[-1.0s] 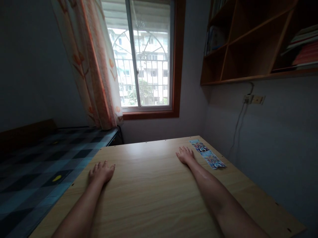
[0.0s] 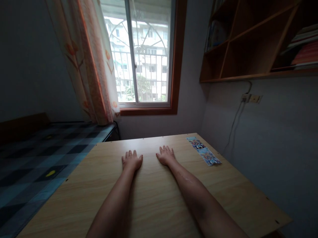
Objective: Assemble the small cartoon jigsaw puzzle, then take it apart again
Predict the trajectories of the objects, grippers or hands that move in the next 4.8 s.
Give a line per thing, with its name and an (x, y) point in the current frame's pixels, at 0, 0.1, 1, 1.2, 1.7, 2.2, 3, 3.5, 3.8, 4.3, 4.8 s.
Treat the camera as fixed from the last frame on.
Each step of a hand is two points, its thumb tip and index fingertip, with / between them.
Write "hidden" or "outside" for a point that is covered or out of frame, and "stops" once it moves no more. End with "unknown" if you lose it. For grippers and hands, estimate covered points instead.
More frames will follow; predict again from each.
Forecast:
left hand: (141, 155)/(134, 151) (142, 155)/(136, 151) (135, 155)/(137, 155) (135, 156)/(137, 157) (131, 158)/(136, 158) (133, 159)/(137, 159) (137, 152)/(137, 159) (138, 154)/(136, 159) (137, 155)/(137, 161) (137, 156)/(137, 160) (135, 158)/(137, 161)
right hand: (156, 154)/(161, 147) (156, 154)/(160, 147) (158, 165)/(160, 157) unknown

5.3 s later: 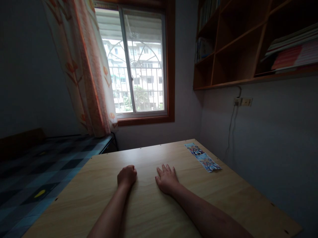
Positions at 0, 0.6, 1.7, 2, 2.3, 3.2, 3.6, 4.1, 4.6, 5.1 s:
Bluey reference picture sheet: (209, 164) (209, 164) (211, 164) (193, 166) (158, 184) outside stops
small cartoon jigsaw puzzle: (194, 149) (194, 149) (194, 149) (194, 149) (194, 149) (195, 149) (193, 149) (180, 161) (176, 165) (167, 175)
left hand: (133, 169)/(135, 173) (133, 169)/(135, 173) (137, 168)/(136, 174) (137, 168)/(135, 176) (138, 169)/(136, 176) (150, 180)/(149, 168) (151, 182)/(151, 169) (151, 185)/(151, 170) (156, 196)/(155, 177) (158, 228)/(159, 195)
right hand: (156, 177)/(157, 168) (156, 177)/(157, 169) (200, 158)/(200, 155) (192, 161)/(191, 160) (160, 180)/(162, 178) (192, 158)/(195, 152) (190, 157)/(192, 154) (176, 170)/(174, 167) (177, 165)/(178, 160) (169, 175)/(169, 168)

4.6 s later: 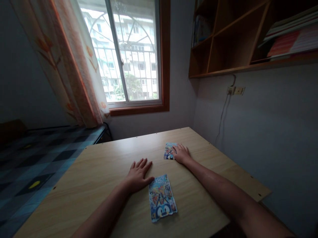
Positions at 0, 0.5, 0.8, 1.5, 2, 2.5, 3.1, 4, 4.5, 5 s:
small cartoon jigsaw puzzle: (171, 151) (164, 160) (161, 169) (159, 174) (159, 175) stops
left hand: (153, 179)/(151, 162) (157, 204)/(156, 178) (148, 183)/(147, 167) (149, 193)/(148, 171) (151, 166)/(150, 166) (150, 167)/(149, 166) (148, 167)/(149, 164) (148, 165)/(151, 163) stops
right hand: (172, 151)/(173, 147) (165, 160)/(165, 154) (162, 170)/(161, 163) (158, 176)/(158, 168) (163, 165)/(163, 158) (164, 163)/(164, 161) stops

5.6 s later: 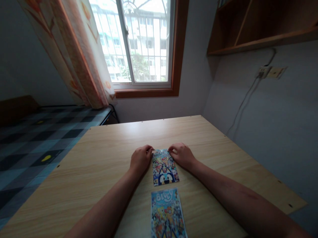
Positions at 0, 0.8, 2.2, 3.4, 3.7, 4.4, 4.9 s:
left hand: (152, 148)/(153, 151) (157, 153)/(157, 150) (156, 152)/(157, 151) (163, 151)/(162, 148) (163, 151)/(165, 149) (145, 147)/(147, 147) (153, 150)/(157, 147)
right hand: (171, 152)/(169, 152) (170, 152)/(169, 152) (172, 147)/(171, 148) (169, 148)/(169, 149) (166, 150)/(165, 151) (170, 147)/(169, 149) (164, 159)/(156, 150)

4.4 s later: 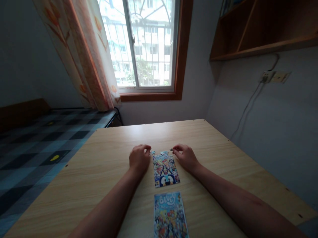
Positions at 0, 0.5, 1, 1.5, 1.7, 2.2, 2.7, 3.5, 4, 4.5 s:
small jigsaw piece: hidden hidden hidden hidden hidden (162, 155) (152, 151) (152, 151) (152, 151) hidden
small jigsaw piece: hidden hidden hidden hidden hidden hidden hidden (163, 154) (147, 153) (147, 152)
left hand: (149, 149)/(151, 149) (157, 152)/(161, 149) (157, 155)/(160, 155) (161, 155)/(162, 152) (164, 158)/(163, 155) (162, 155)/(163, 155) (148, 149)/(148, 150) (163, 152)/(163, 153) (143, 147)/(145, 147) (163, 160)/(162, 159)
right hand: (173, 150)/(172, 151) (167, 162)/(160, 152) (168, 160)/(163, 153) (170, 156)/(167, 150) (169, 157)/(167, 153) (170, 156)/(169, 157) (173, 150)/(171, 151) (170, 154)/(167, 152) (173, 154)/(170, 153) (169, 162)/(167, 156)

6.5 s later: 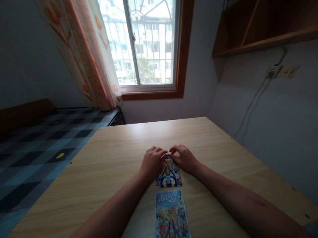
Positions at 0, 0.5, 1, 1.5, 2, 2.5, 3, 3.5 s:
small jigsaw piece: hidden hidden (165, 155) (150, 148) hidden hidden hidden hidden
left hand: (167, 156)/(168, 154) (167, 157)/(167, 158) (164, 153)/(165, 155) (148, 146)/(149, 148) (156, 153)/(155, 145) (141, 144)/(145, 142) (146, 154)/(147, 150) (146, 148)/(146, 150)
right hand: (172, 156)/(170, 153) (170, 158)/(165, 149) stops

